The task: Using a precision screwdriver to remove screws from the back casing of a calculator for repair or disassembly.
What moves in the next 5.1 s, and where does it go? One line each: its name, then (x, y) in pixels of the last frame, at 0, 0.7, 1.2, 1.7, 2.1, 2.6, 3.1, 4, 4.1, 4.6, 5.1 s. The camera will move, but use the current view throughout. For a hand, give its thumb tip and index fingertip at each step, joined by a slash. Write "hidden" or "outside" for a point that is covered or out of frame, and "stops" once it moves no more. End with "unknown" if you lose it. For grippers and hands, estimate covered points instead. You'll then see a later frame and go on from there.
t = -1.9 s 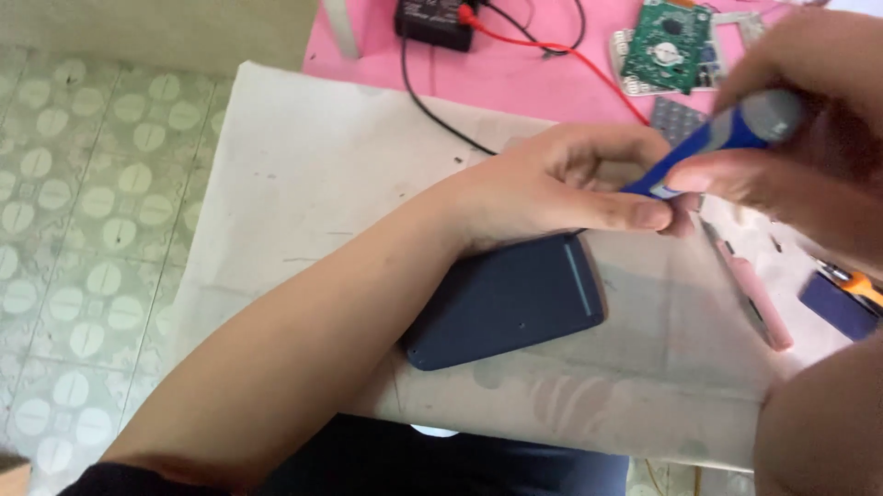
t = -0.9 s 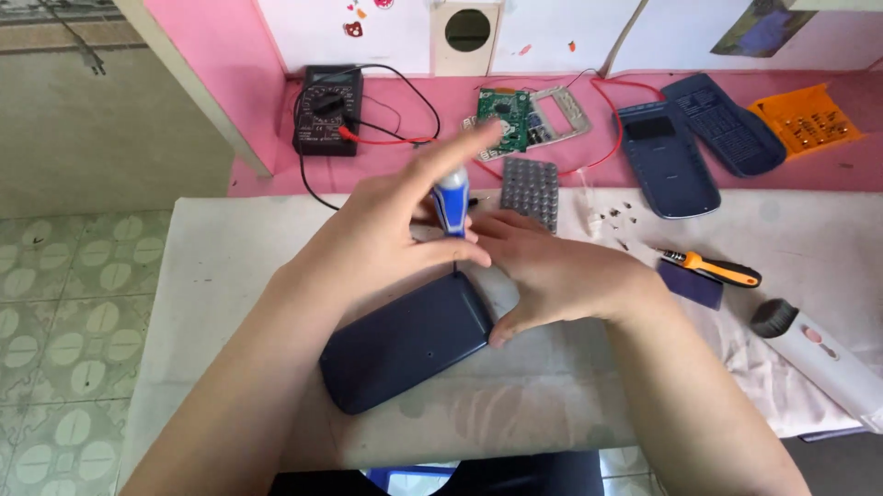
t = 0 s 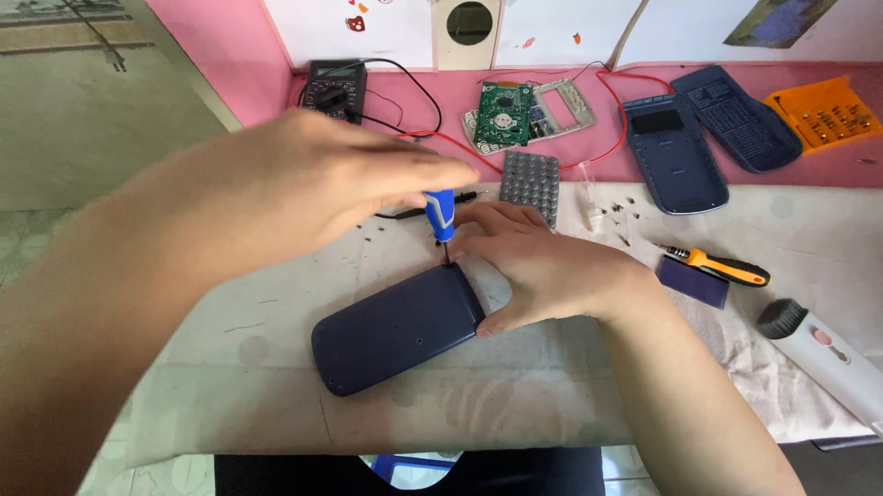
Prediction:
blue and grey precision screwdriver: (441, 215) (448, 203) (443, 226) (440, 218) (450, 219) (460, 220) (441, 214) (463, 184) (477, 181) (443, 116) (490, 220)
left hand: (397, 191)/(474, 176) (438, 209)/(441, 198) (475, 205)/(445, 177) (483, 236)/(414, 177) (454, 186)/(456, 190) (508, 221)/(518, 157) (488, 136)/(479, 219) (195, 154)/(202, 49) (69, 157)/(125, 47) (343, 89)/(465, 4) (405, 306)/(413, 253)
right hand: (483, 339)/(445, 268) (485, 341)/(450, 277) (481, 344)/(451, 275) (483, 344)/(452, 272) (482, 343)/(454, 276) (481, 340)/(454, 275) (477, 343)/(450, 276) (619, 46)/(626, 15) (676, 55)/(603, 14) (564, 60)/(484, 19) (518, 182)/(526, 180)

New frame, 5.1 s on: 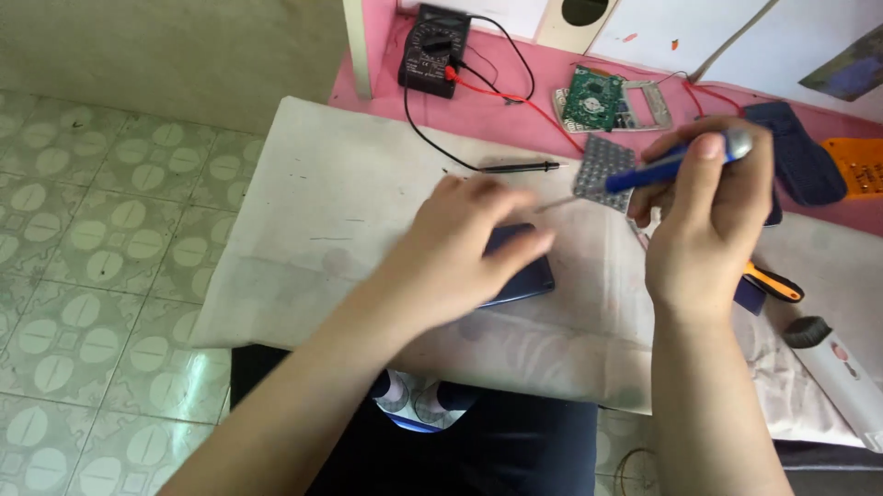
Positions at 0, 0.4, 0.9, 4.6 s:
blue and grey precision screwdriver: (648, 174) (618, 185) (607, 170) hidden
left hand: (548, 235)/(541, 196) (528, 291)/(500, 228) (523, 303)/(509, 225) (524, 253)/(528, 218)
right hand: (705, 139)/(691, 144) (656, 149)/(645, 162) (632, 150)/(648, 160) unknown

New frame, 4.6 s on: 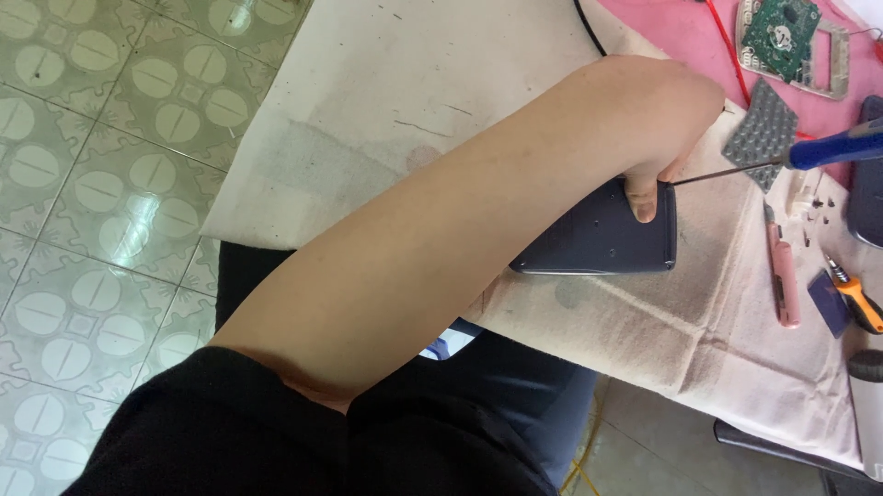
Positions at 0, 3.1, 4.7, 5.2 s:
blue and grey precision screwdriver: hidden (881, 175) (853, 274) outside
left hand: (645, 227)/(653, 181) (865, 215)/(839, 221) (879, 320)/(850, 321) (872, 335)/(849, 333)

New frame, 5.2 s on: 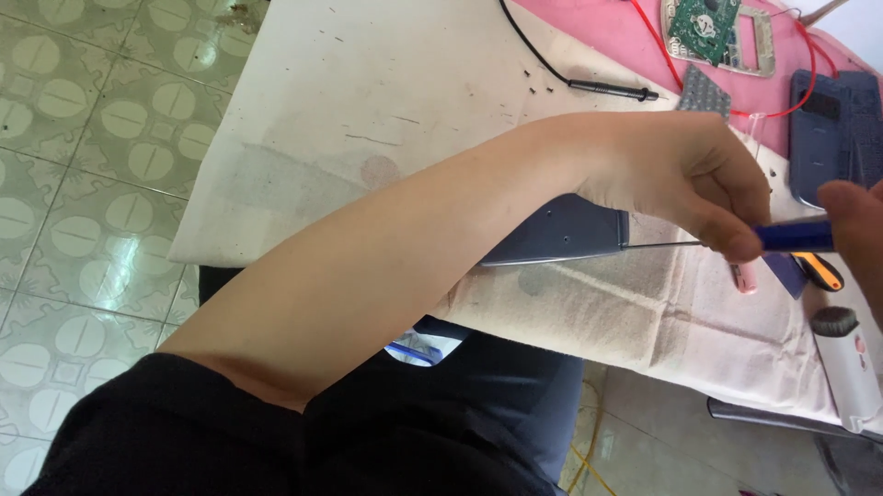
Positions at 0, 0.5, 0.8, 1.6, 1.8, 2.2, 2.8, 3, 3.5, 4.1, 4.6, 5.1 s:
blue and grey precision screwdriver: (775, 238) (767, 258) (800, 257) (770, 259) (778, 242) (811, 241) (825, 236) (835, 211) (819, 261) (825, 264) (827, 269) (835, 226)
left hand: (760, 255)/(753, 262) (779, 251)/(795, 281) (769, 286)/(765, 250) (758, 272)/(765, 256) (791, 242)/(787, 277) (807, 244)/(816, 265) (807, 271)/(805, 260) (812, 279)/(790, 222) (792, 256)/(806, 265) (805, 257)/(803, 280) (808, 259)/(809, 282) (804, 232)/(819, 247)

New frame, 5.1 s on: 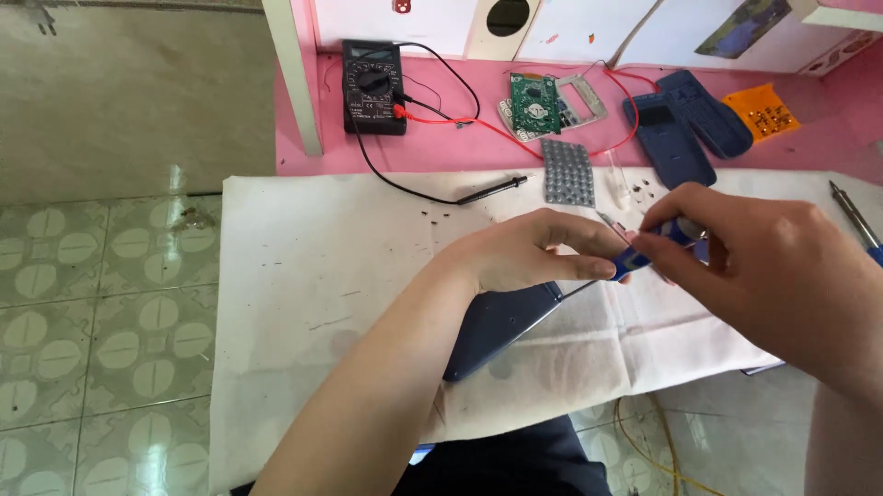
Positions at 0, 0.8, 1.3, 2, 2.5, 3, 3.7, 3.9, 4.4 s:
blue and grey precision screwdriver: (635, 256) (641, 256) (644, 253) (653, 248) (641, 257) (645, 256) (638, 269) (653, 268) (648, 262)
left hand: (614, 272)/(635, 273) (618, 278)/(631, 272) (625, 278)/(636, 266) (632, 276)/(633, 260) (632, 285)/(642, 263) (634, 283)/(653, 265) (634, 302)/(650, 236) (630, 284)/(657, 272) (637, 297)/(645, 282)
right hand: (647, 245)/(654, 245) (653, 265)/(661, 215) (636, 252)/(643, 229) (657, 261)/(661, 195) (651, 254)/(647, 184) (664, 248)/(651, 210) (652, 257)/(662, 214) (709, 254)/(679, 188) (683, 263)/(658, 212)

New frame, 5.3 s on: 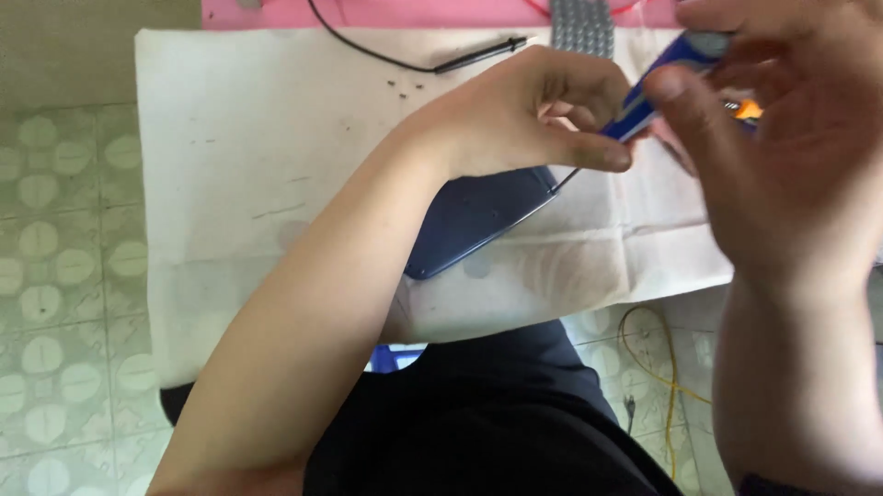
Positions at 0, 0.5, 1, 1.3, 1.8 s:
blue and grey precision screwdriver: (639, 110) (647, 104) (671, 103) (665, 116) (693, 135)
left hand: (633, 156)/(651, 137) (639, 140)/(672, 127) (640, 143)/(675, 123) (640, 156)/(667, 119) outside
right hand: (669, 61)/(707, 27) (708, 57)/(744, 18) (733, 57)/(765, 10) (659, 79)/(752, 23) (840, 68)/(770, 74)

